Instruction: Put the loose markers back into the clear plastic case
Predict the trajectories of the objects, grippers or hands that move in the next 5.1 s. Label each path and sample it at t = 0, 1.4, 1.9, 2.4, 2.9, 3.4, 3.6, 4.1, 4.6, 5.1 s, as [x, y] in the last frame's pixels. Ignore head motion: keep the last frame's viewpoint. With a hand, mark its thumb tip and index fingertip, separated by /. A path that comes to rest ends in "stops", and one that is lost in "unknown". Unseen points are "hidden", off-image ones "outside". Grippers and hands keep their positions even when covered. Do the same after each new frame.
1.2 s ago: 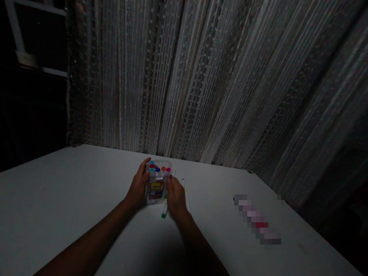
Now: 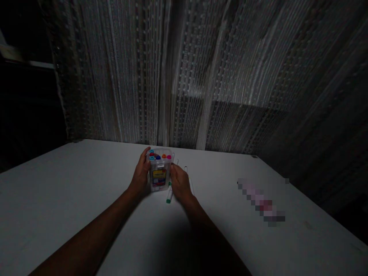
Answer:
white marker with black caps: [186, 169] [186, 185] [182, 184] [181, 183] [181, 183] [178, 183] [178, 183] [182, 180] [179, 181] [179, 181]
white marker with golden yellow caps: [190, 207] [190, 207] [190, 207] [191, 207] [189, 204] [181, 201] [183, 199] [192, 201] [189, 198] [186, 198]
left hand: [150, 157]/[150, 147] [158, 163]/[158, 156] [157, 162]/[156, 155] [156, 162]/[155, 155] [157, 163]/[157, 156] [161, 165]/[159, 157] [164, 166]/[158, 157] stops
right hand: [172, 165]/[165, 168] [184, 177]/[186, 172] [182, 176]/[181, 173] [186, 179]/[185, 177] [185, 176]/[185, 176] [181, 178]/[181, 175] [182, 177]/[183, 174] [182, 179]/[184, 177] stops

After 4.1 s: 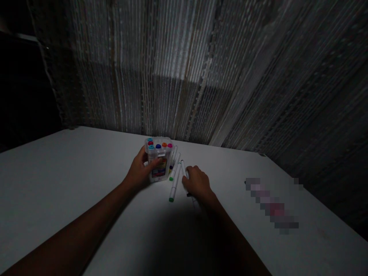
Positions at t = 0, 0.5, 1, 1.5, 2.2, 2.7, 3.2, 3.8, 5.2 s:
white marker with golden yellow caps: [196, 204] [194, 199] [189, 199] [187, 191] [185, 183] [185, 181] [184, 182] [185, 182] hidden
white marker with dark green caps: [176, 182] [176, 182] [176, 182] [176, 182] [176, 182] [176, 182] [176, 182] [176, 182] [178, 192]
right hand: [185, 176]/[187, 173] [189, 176]/[188, 172] [187, 176]/[187, 172] [186, 174]/[187, 168] [185, 174]/[185, 171] [186, 174]/[185, 171] [184, 174]/[185, 168] [182, 175]/[185, 170] [174, 178]/[173, 174]

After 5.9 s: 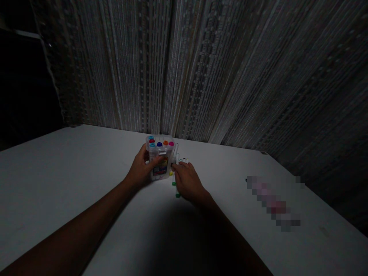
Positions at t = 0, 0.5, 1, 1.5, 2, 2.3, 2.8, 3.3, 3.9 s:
white marker with purple caps: [175, 155] [175, 155] [175, 162] [176, 169] [176, 177] stops
white marker with dark green caps: [178, 193] [178, 193] [182, 196] [186, 197] stops
white marker with light green caps: [176, 171] [176, 171] [180, 160] stops

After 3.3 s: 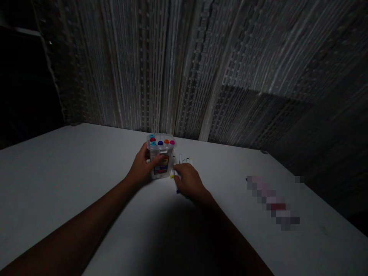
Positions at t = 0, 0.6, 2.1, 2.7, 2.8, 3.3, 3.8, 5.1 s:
clear plastic marker case: [161, 156] [161, 156] [161, 147] stops
white marker with purple caps: [177, 176] [178, 176] [179, 188] [184, 187] [184, 186] [177, 175] [176, 172] [174, 166]
left hand: [165, 154]/[158, 145] [165, 154]/[158, 145] [180, 192]/[188, 184] [183, 190]/[181, 185] [182, 189]/[182, 184] [176, 179]/[180, 171] [177, 178]/[179, 170] [175, 170]/[177, 162]
right hand: [175, 176]/[172, 168] [179, 174]/[172, 167] [172, 184]/[175, 188] [177, 184]/[177, 187] [176, 183]/[176, 187] [174, 182]/[168, 179] [171, 183]/[169, 172] [164, 174]/[171, 169]

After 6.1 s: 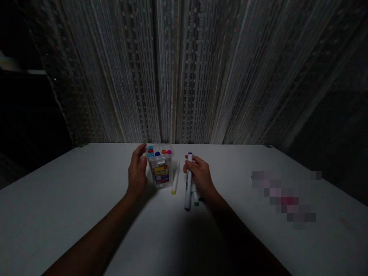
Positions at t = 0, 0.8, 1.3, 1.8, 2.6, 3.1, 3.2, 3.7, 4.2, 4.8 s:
clear plastic marker case: [160, 166] [161, 172] [163, 175] [163, 180] [165, 183] [165, 183] [166, 183] [165, 184] [170, 178] [167, 178]
white marker with purple caps: [189, 182] [181, 185] [182, 185] [182, 186] [181, 188] [183, 187] stops
left hand: [143, 155]/[145, 145] [142, 158]/[155, 149] [148, 168]/[159, 149] [161, 167]/[158, 149] [159, 166]/[159, 157] [160, 165]/[159, 156] [160, 165]/[159, 156] [161, 165]/[160, 154] [168, 162]/[164, 148] [160, 166]/[158, 149]
right hand: [185, 160]/[184, 159] [175, 165]/[176, 168] [176, 164]/[178, 167] [174, 165]/[175, 168] [169, 167]/[171, 163] [170, 168]/[171, 162] [169, 168]/[171, 162] [169, 167]/[171, 161] [174, 164]/[174, 154] [170, 167]/[171, 156]

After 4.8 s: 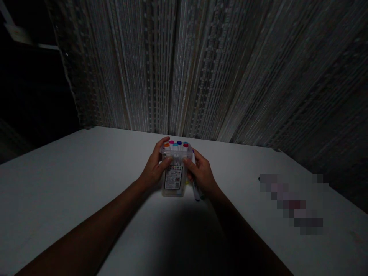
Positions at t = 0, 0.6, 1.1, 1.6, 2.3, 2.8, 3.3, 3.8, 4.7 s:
left hand: [171, 155]/[168, 138] [167, 141]/[172, 137] [166, 149]/[170, 139] stops
right hand: [182, 157]/[181, 147] [184, 157]/[182, 146] [182, 157]/[181, 147] [182, 157]/[181, 147] [183, 155]/[181, 147] [186, 153]/[181, 146] [188, 154]/[181, 147] [194, 151]/[181, 149] [194, 151]/[182, 150]

